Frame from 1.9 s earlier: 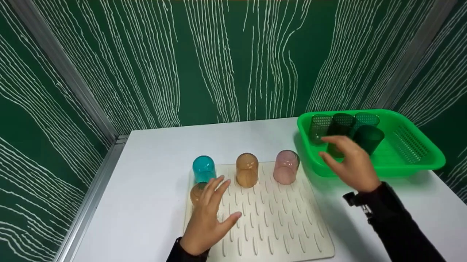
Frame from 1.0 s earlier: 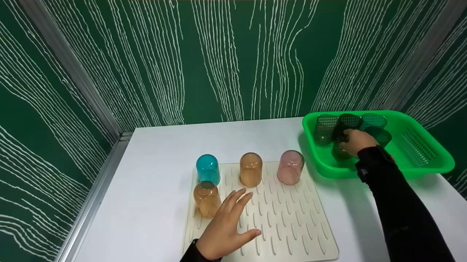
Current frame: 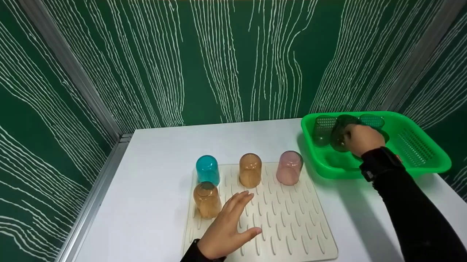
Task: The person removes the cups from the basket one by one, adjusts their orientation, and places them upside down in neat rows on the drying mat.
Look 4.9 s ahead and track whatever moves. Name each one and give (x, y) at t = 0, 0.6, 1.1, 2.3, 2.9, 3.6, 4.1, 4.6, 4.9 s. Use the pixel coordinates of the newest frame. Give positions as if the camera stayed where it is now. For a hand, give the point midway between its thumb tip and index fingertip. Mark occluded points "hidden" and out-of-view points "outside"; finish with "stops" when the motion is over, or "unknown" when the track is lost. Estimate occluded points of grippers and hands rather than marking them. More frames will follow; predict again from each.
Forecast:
amber translucent cup: (343, 139) (318, 146) (272, 193) (258, 196) (254, 187) (254, 193) (254, 198) stops
left hand: (267, 209) (267, 205) (263, 198) (256, 193) (253, 182) (264, 186) (271, 192) stops
right hand: (353, 134) (333, 155) (291, 202) (278, 211) (286, 200) (304, 183) (305, 183) (304, 183) (302, 185)

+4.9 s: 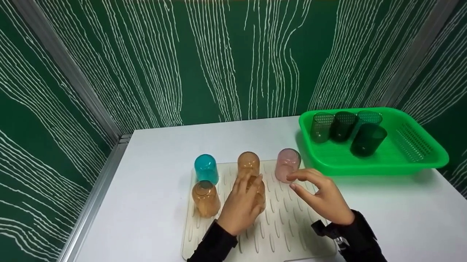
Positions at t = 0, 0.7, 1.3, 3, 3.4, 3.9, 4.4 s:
dark grey translucent cup: (369, 140) (369, 140) hidden (365, 144) (367, 140) (363, 127) (327, 143)
left hand: (271, 188) (252, 185) (254, 188) unknown
right hand: (299, 182) (303, 176) (353, 126) (377, 140) (376, 136) (372, 128) (342, 150)

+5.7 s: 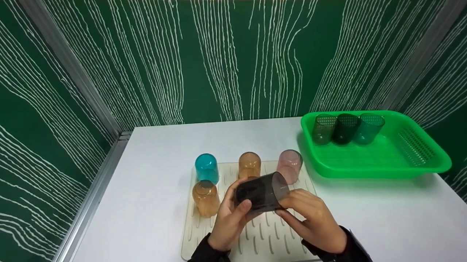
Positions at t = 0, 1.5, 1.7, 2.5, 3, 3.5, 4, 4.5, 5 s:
dark grey translucent cup: (261, 194) (296, 192) stops
left hand: (257, 187) (308, 184) (311, 186) (316, 188) (316, 188) (312, 184) (268, 180) (244, 182) (247, 184)
right hand: (285, 209) (331, 169) (330, 169) (329, 170) (327, 170) (325, 171) (325, 171) (325, 160) (332, 114)

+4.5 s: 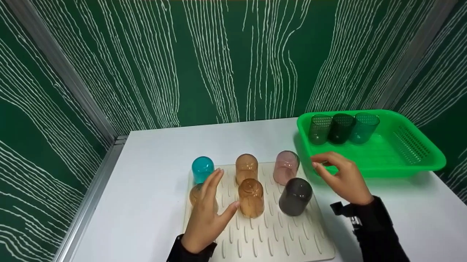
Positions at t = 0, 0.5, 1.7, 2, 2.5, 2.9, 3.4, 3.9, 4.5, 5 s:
pink translucent cup: (320, 130) (320, 130) (319, 133) (323, 135) (331, 119) (324, 120) (278, 169) (263, 193) (255, 197) (247, 196)
left hand: (241, 185) (244, 186) (246, 188) (246, 188) (248, 190) (252, 192) (257, 194) (257, 192) (255, 191) (246, 188)
right hand: (321, 161) (327, 114) (328, 137) (334, 133) (343, 117) (339, 126) (299, 178) (286, 204) (280, 210) (282, 208)

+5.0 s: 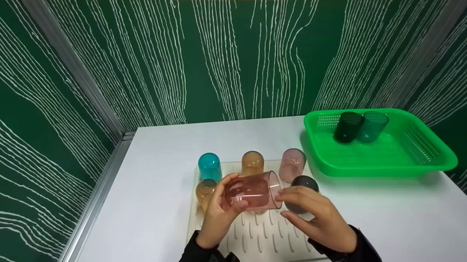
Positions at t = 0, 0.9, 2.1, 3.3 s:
pink translucent cup: (253, 192) (215, 230) (209, 233) (206, 228)
left hand: (253, 185) (229, 222) (226, 225) (283, 190)
right hand: (288, 205) (303, 190) (303, 189) (303, 185)

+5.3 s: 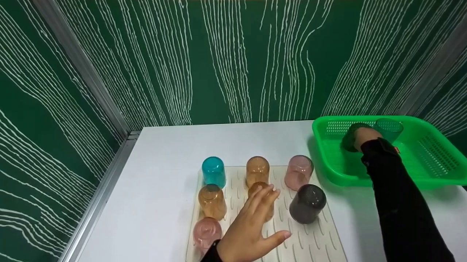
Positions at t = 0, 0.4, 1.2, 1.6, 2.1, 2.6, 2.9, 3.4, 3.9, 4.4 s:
dark grey translucent cup: hidden (361, 145) (335, 156) (291, 191) (278, 200) (270, 203) (266, 214) (266, 238) stops
left hand: (294, 209) (292, 207) (283, 199) (275, 195) (271, 194) (267, 195) (276, 210) (286, 232) stops

